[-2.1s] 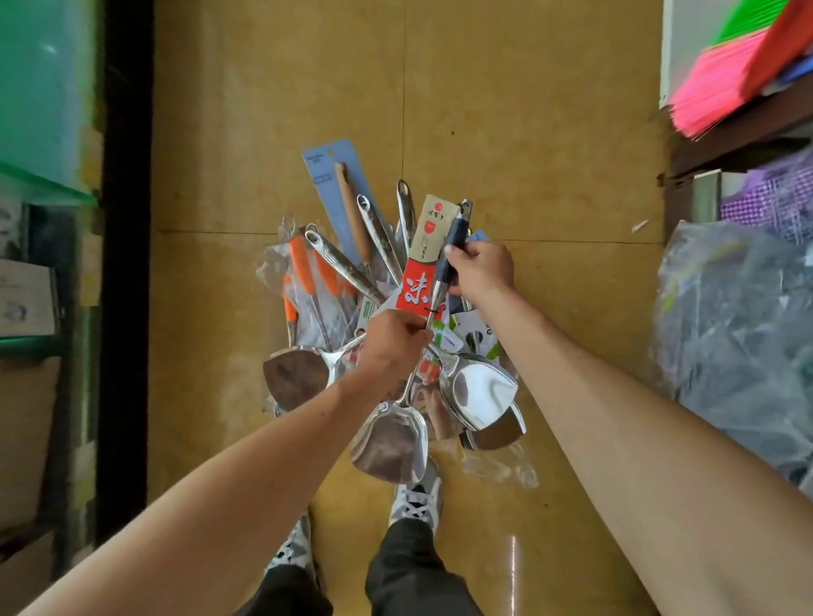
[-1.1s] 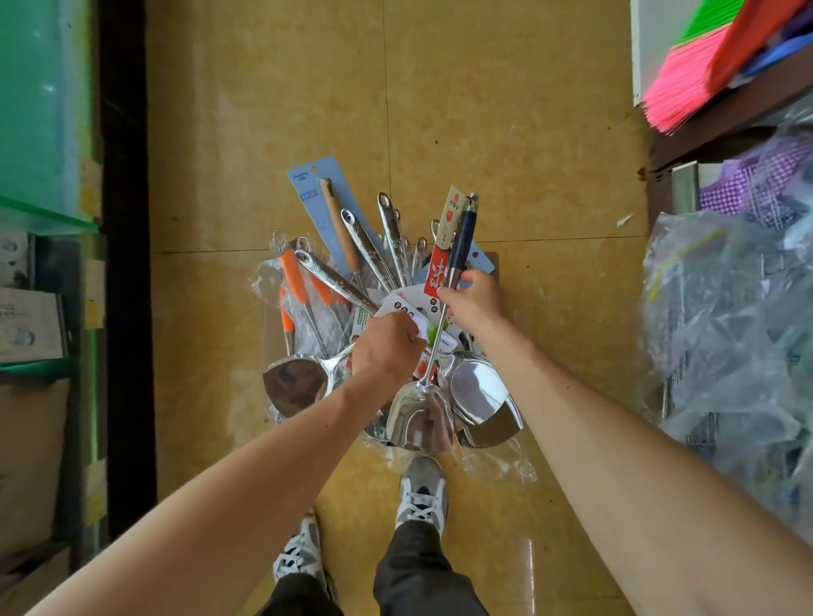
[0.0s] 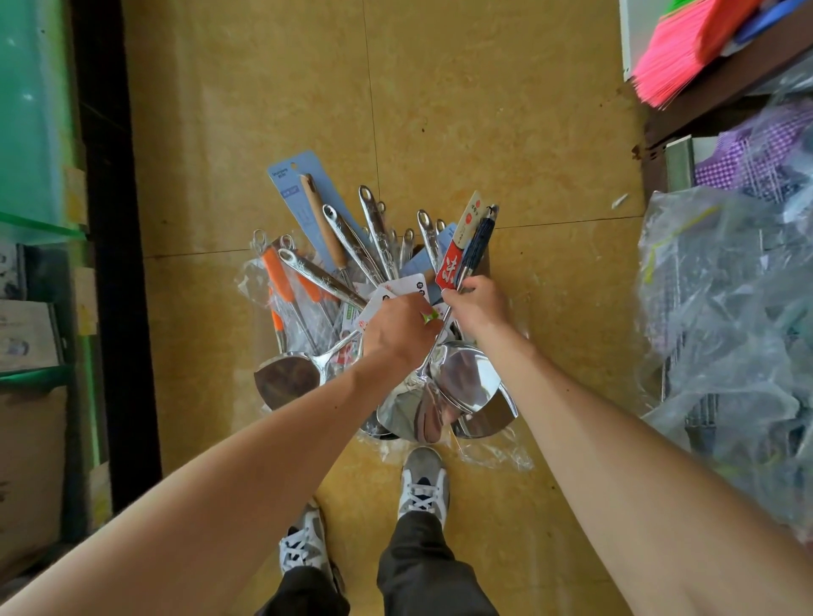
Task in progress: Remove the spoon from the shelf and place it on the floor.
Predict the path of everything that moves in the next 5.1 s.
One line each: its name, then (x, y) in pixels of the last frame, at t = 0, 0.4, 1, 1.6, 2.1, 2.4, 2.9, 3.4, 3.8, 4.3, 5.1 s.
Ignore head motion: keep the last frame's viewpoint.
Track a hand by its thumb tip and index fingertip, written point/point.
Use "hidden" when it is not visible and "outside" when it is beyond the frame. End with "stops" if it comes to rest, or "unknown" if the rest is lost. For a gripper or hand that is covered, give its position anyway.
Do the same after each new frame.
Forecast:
steel spatula with black handle: (447, 320) (453, 313) (461, 306) stops
left hand: (437, 316)/(430, 310) (446, 262)/(421, 238) unknown
right hand: (445, 290)/(451, 287) (466, 254)/(485, 245) unknown

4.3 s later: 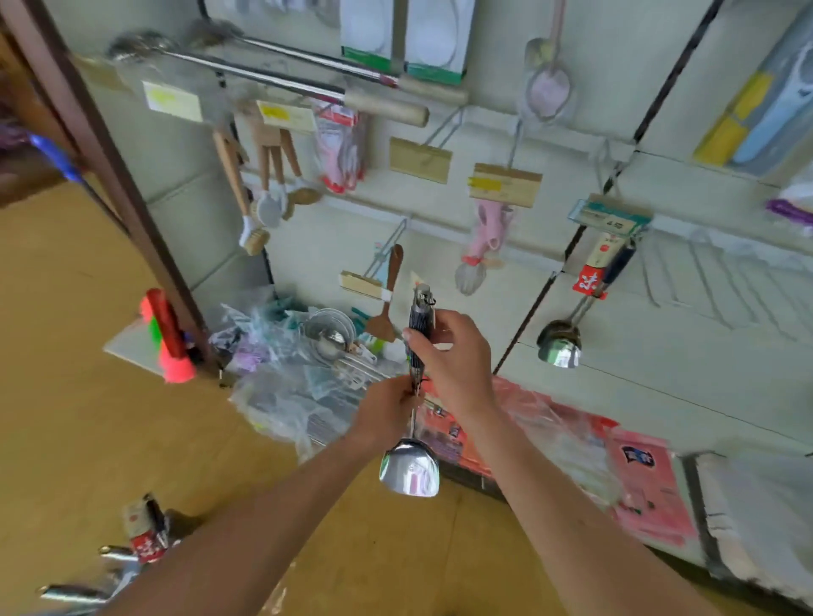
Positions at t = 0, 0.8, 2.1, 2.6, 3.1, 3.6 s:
steel spatula with black handle: (414, 396) outside outside outside outside outside
left hand: (412, 397)/(420, 400) outside outside outside outside outside
right hand: (405, 330)/(418, 318) outside (56, 604)/(76, 577) (63, 595)/(83, 575) outside (52, 257)/(112, 212)

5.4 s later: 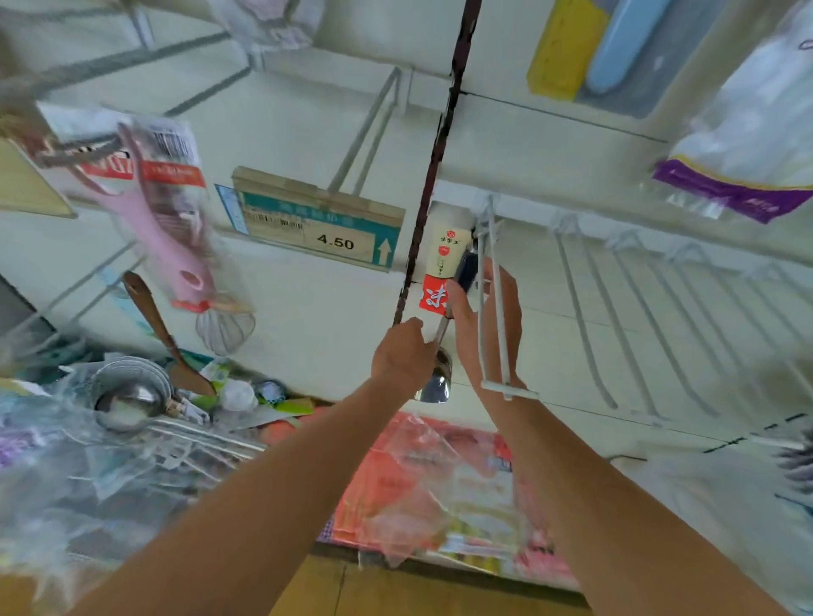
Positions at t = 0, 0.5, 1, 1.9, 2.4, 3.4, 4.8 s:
steel spatula with black handle: (443, 324) (448, 324) (447, 404) outside hidden outside outside
left hand: (430, 338)/(420, 321) (446, 330)/(444, 328) (439, 400)/(443, 406) (197, 600)/outside outside outside outside

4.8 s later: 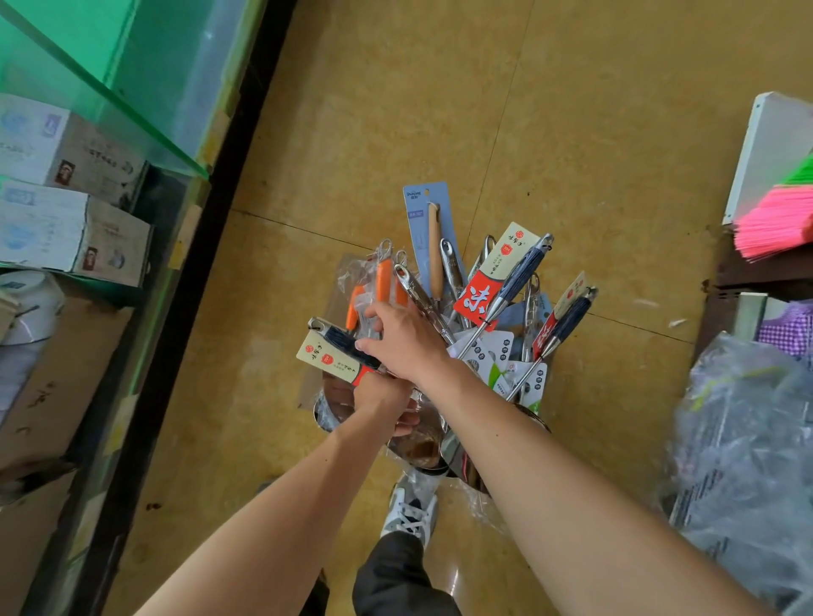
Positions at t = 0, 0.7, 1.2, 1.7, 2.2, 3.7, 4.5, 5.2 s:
left hand: (405, 380)/(409, 394) (416, 277)/(392, 288) unknown
right hand: (361, 338)/(368, 316) (425, 277)/(444, 256) unknown

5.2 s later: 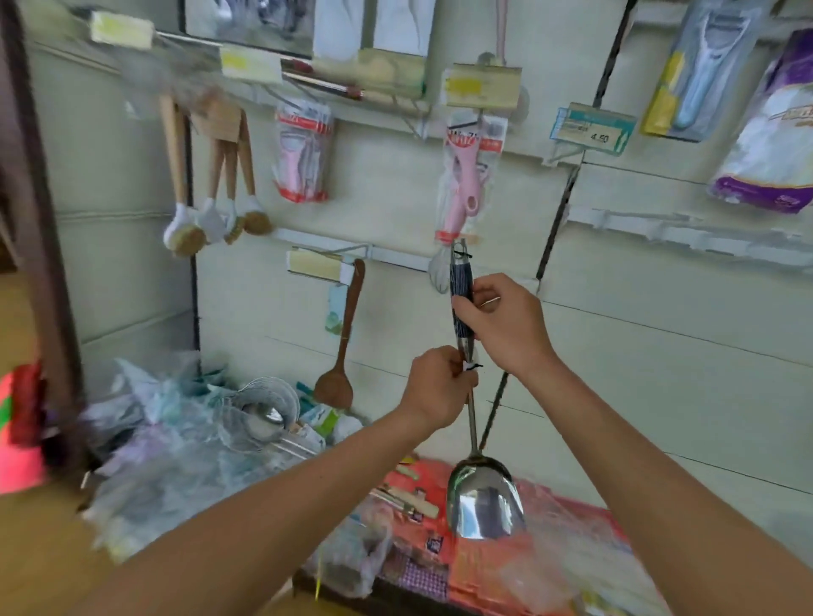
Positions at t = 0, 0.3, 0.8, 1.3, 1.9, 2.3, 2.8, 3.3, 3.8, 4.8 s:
steel spatula with black handle: (469, 378) (248, 390) outside outside outside outside outside stops
left hand: (468, 376)/(463, 382) (237, 385)/(222, 401) outside outside outside outside outside outside outside outside
right hand: (454, 299)/(463, 293) (188, 307)/(202, 300) outside outside outside outside outside outside outside outside

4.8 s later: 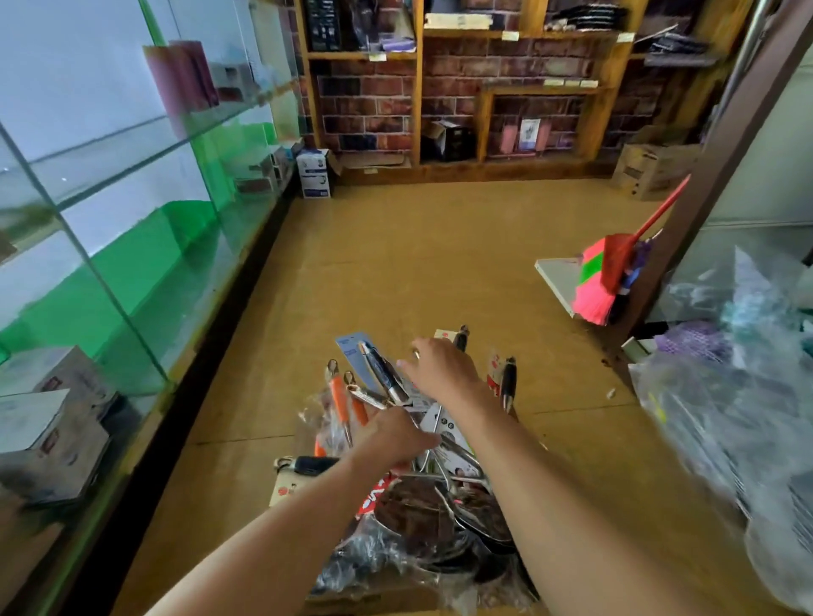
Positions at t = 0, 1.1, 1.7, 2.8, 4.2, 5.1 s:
steel spatula with black handle: (409, 417) (399, 394) (445, 345) hidden hidden hidden
left hand: (437, 435)/(409, 454) (405, 415)/(405, 423) (447, 361)/(445, 372) unknown
right hand: (400, 359)/(415, 351) (366, 346)/(377, 348) (434, 250)/(452, 245) unknown

